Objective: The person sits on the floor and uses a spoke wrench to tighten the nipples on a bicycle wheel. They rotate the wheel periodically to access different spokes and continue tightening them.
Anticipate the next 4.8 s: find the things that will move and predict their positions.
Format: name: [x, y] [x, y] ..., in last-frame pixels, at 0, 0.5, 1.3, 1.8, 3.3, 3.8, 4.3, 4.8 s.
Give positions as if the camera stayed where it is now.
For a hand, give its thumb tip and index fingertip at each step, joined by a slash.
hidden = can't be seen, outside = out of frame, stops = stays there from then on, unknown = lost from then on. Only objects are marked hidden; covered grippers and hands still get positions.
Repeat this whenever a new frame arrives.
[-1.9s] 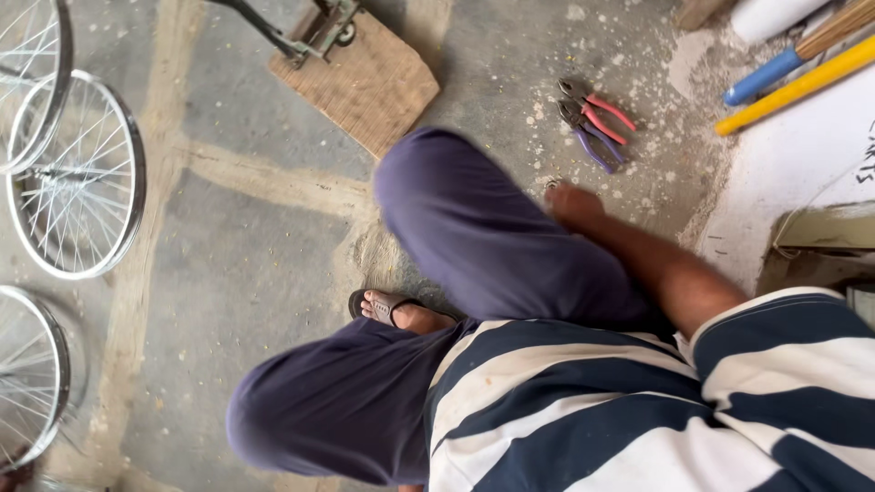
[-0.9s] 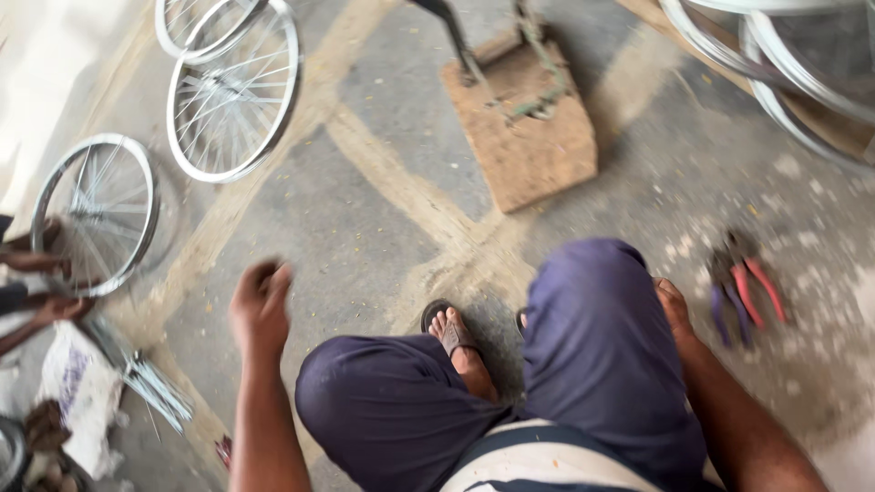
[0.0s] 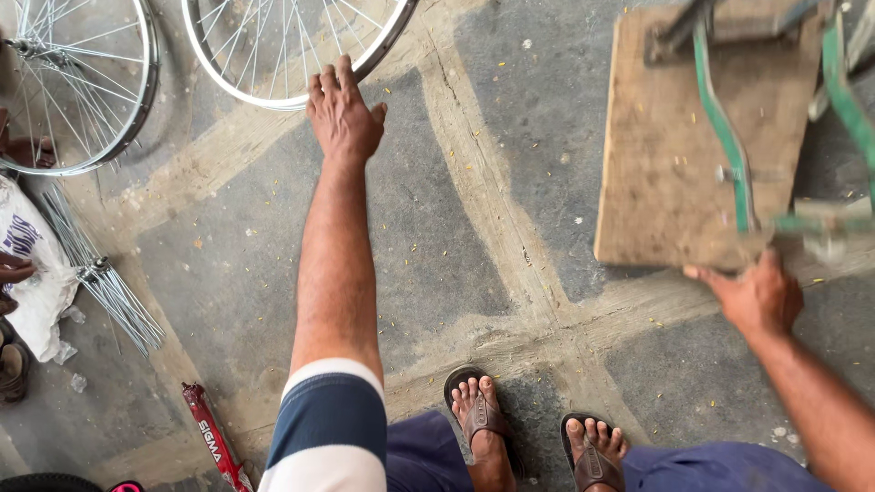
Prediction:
silver spoked bicycle wheel: [294, 11] [317, 16] [313, 150] stops
left hand: [389, 104]/[338, 46] [388, 133]/[356, 141] outside outside [535, 475]/[507, 398] [577, 479]/[584, 479] outside outside
right hand: [679, 262]/[751, 261] [686, 190]/[754, 195] [651, 137]/[660, 146] [641, 174]/[649, 156] [670, 319]/[676, 301] [571, 411]/[565, 380] [608, 414]/[615, 389] [666, 394]/[679, 376]

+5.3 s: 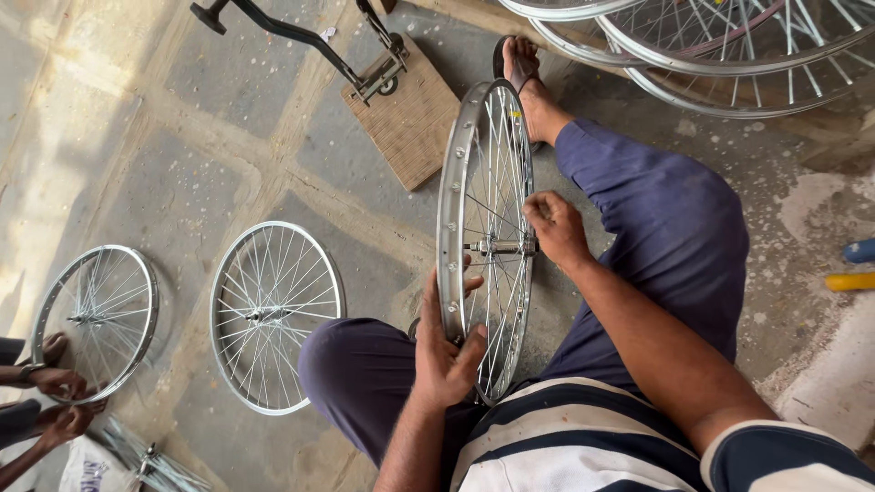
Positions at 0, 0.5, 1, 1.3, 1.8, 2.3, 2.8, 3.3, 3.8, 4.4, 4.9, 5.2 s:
silver spoked bicycle wheel with thick hub: [488, 246] [490, 270] [475, 273] [496, 254] [485, 236] [473, 252] [464, 247] [468, 251] stops
small round metal spoke wrench: hidden hidden hidden hidden hidden hidden [493, 260] [470, 290] [452, 292] [434, 308] [425, 315] [425, 321]
left hand: [480, 326]/[436, 262] [500, 295]/[457, 227] [486, 306]/[443, 241] [488, 324]/[449, 261] [490, 316]/[439, 272] [382, 206]/[376, 203] [386, 230]/[383, 233] [384, 241]/[394, 253] [401, 239]/[395, 257] [398, 238]/[396, 250] stops
right hand: [526, 204]/[526, 203] [550, 181]/[556, 175] [511, 169]/[524, 176] [495, 209]/[516, 180] [501, 244]/[503, 198] [500, 276]/[475, 245] [483, 259]/[473, 245] [463, 284]/[468, 287] [452, 316]/[454, 296] [437, 330]/[436, 309] [429, 329]/[421, 310] [431, 342]/[417, 313]

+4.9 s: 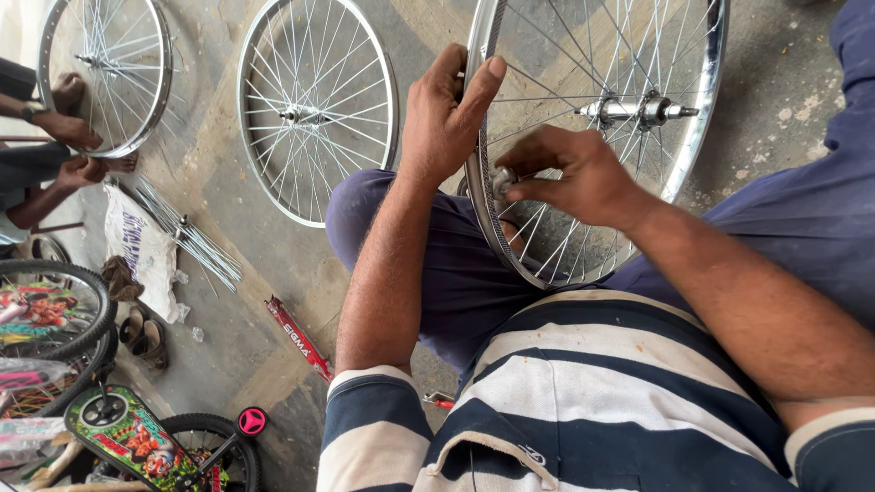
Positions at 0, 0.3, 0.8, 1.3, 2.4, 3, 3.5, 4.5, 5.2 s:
small round metal spoke wrench: [503, 179] [500, 186] [501, 186] [524, 166] [502, 188] [500, 182] [498, 186] [495, 187] [494, 172]
left hand: [496, 65]/[480, 84] [493, 66]/[479, 83] [499, 68]/[479, 76] [524, 50]/[507, 61] [501, 69]/[481, 88] [493, 71]/[473, 92] [490, 68]/[472, 89] [483, 42]/[466, 35] [483, 72]/[465, 109]
right hand: [504, 198]/[499, 171] [501, 213]/[492, 172] [503, 209]/[494, 169] [527, 179]/[524, 155] [510, 204]/[502, 175] [496, 202]/[500, 171] [498, 200]/[497, 178] [509, 200]/[504, 182] [491, 190]/[486, 159]

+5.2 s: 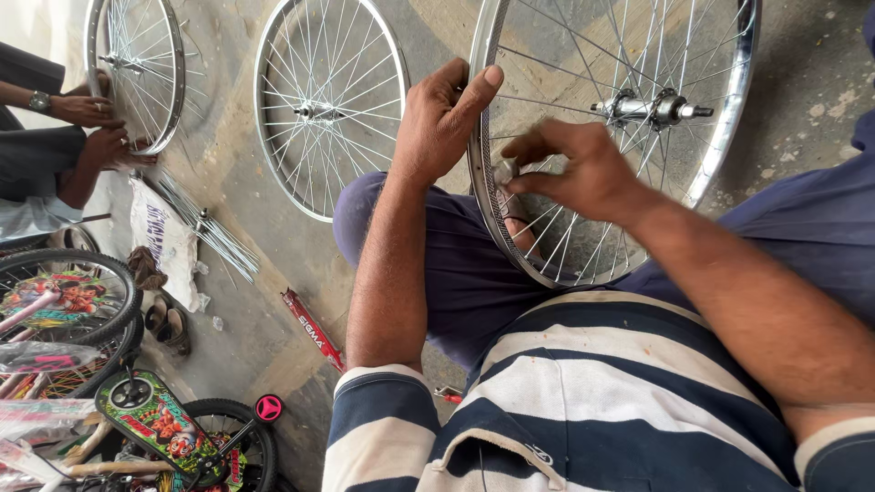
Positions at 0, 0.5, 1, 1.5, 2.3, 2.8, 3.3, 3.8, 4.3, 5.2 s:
small round metal spoke wrench: [503, 172] [504, 173] [505, 179] [513, 173] [509, 174] [511, 172] [528, 180] [506, 175] [509, 182] [512, 179]
left hand: [494, 73]/[476, 109] [496, 71]/[478, 107] [497, 74]/[475, 112] [499, 70]/[476, 108] [501, 72]/[479, 109] [501, 74]/[479, 110] [500, 66]/[479, 58] [496, 92]/[473, 106] [498, 94]/[476, 107] [502, 92]/[479, 101]
right hand: [500, 191]/[496, 159] [500, 194]/[499, 153] [497, 196]/[494, 171] [505, 194]/[507, 161] [503, 195]/[499, 160] [503, 196]/[501, 162] [528, 202]/[531, 182] [515, 185]/[511, 175] [508, 200]/[514, 174] [504, 199]/[502, 176]

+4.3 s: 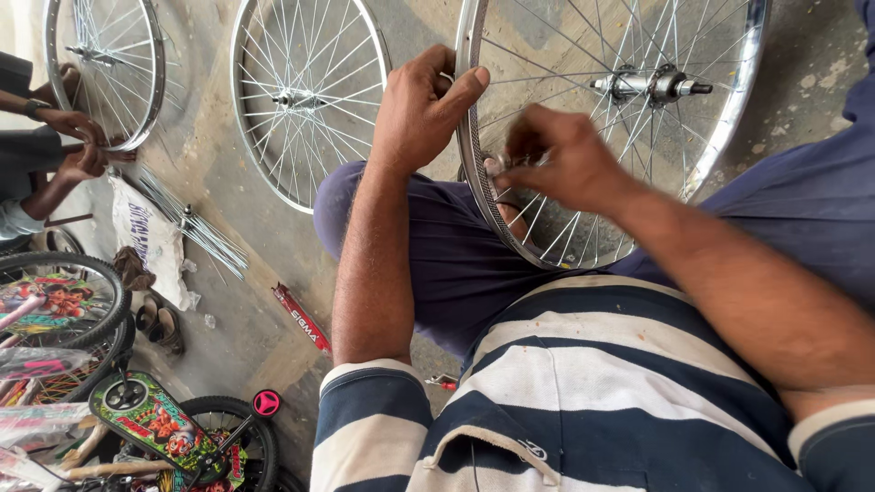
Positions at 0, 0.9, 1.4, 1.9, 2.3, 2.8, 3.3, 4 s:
small round metal spoke wrench: [498, 165] [501, 162] [502, 164] [501, 164] [497, 159] [516, 135] [505, 152] [506, 153]
left hand: [482, 71]/[461, 87] [487, 70]/[464, 80] [487, 69]/[463, 81] [487, 69]/[466, 79] [485, 51]/[464, 64] [482, 74]/[456, 71] [490, 74]/[464, 83] [494, 75]/[468, 82]
right hand: [498, 184]/[503, 157] [493, 184]/[490, 160] [499, 186]/[505, 155] [498, 187]/[497, 160] [498, 181]/[492, 153] [516, 161]/[518, 143] [498, 172]/[495, 142] [496, 176]/[498, 149]

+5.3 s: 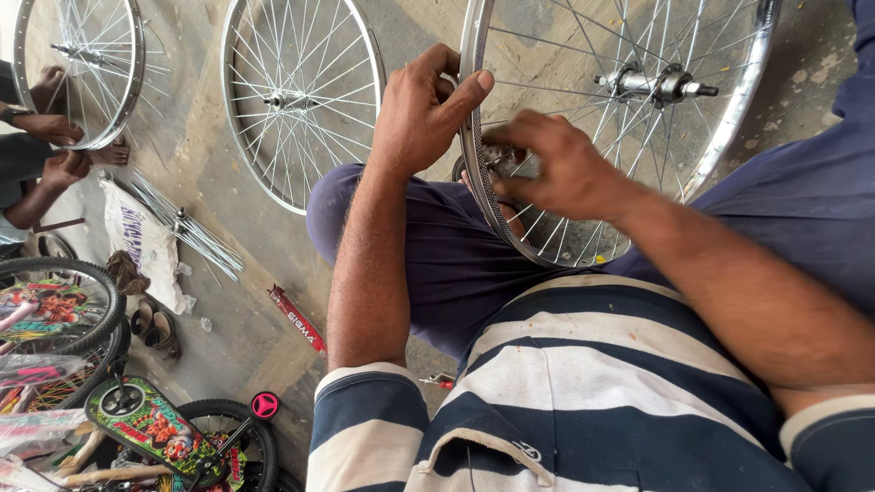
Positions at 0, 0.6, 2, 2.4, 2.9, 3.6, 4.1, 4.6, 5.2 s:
small round metal spoke wrench: [500, 160] [512, 151] [502, 149] [508, 149] [510, 156] [501, 174] [524, 167] [492, 157] [502, 162]
left hand: [490, 74]/[464, 79] [489, 75]/[462, 80] [485, 94]/[464, 52] [490, 95]/[467, 54] [495, 103]/[469, 55] [486, 106]/[464, 64] [490, 66]/[465, 48] [487, 88]/[463, 81] [490, 90]/[465, 86]
right hand: [493, 183]/[492, 148] [491, 173]/[498, 147] [499, 164]/[497, 139] [502, 165]/[500, 136] [504, 179]/[500, 152] [502, 179]/[498, 158] [518, 181]/[519, 163] [492, 170]/[492, 155] [496, 177]/[497, 144]

